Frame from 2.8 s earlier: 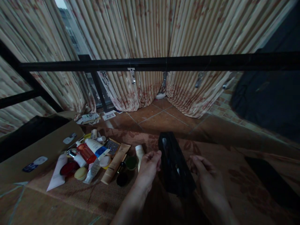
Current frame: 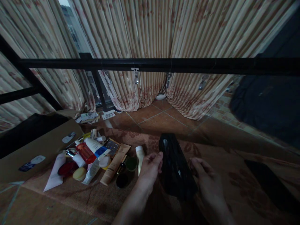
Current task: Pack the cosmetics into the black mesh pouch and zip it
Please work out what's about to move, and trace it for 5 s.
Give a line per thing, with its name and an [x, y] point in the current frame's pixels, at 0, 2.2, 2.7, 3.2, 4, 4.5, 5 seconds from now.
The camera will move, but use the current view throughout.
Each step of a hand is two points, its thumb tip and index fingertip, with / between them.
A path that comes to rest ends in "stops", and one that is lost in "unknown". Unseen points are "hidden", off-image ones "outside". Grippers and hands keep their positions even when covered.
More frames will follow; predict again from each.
left hand: [163, 152]/[160, 164] outside outside outside outside outside outside
right hand: [192, 159]/[190, 165] outside unknown

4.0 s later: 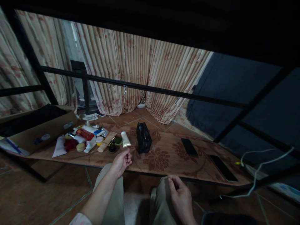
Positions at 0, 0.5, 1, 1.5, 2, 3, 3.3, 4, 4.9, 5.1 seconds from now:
left hand: [132, 151]/[130, 156] [137, 154]/[134, 159] [133, 155]/[130, 160] [138, 155]/[135, 160] stops
right hand: [171, 180]/[167, 181] [175, 181]/[171, 180] [166, 178]/[164, 177] [162, 178]/[160, 177] stops

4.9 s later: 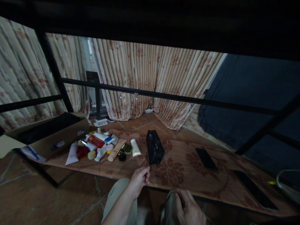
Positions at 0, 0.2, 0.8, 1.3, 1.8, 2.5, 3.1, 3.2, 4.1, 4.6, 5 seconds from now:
left hand: [151, 168]/[148, 174] [151, 168]/[148, 173] [151, 166]/[147, 172] [149, 165]/[150, 164] [155, 165]/[150, 166] [154, 166]/[149, 167] [158, 172]/[150, 170] [158, 171]/[150, 170] [153, 169]/[149, 167] unknown
right hand: [178, 195]/[175, 192] [178, 195]/[175, 193] [172, 178]/[168, 179] [168, 171]/[165, 170] [160, 165]/[161, 163] [160, 165]/[161, 168] [159, 171]/[162, 173] [159, 172]/[162, 173] [158, 170]/[160, 172] stops

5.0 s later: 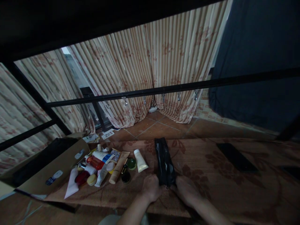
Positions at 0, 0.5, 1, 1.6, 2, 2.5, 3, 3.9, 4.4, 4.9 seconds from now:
right hand: [174, 186]/[175, 186] [175, 186]/[176, 186] [174, 186]/[177, 187] [174, 187]/[178, 187] [173, 186]/[180, 189] [170, 196]/[170, 192] [167, 189]/[170, 192] [166, 185]/[170, 192] [166, 187]/[169, 198] [167, 188]/[167, 197]

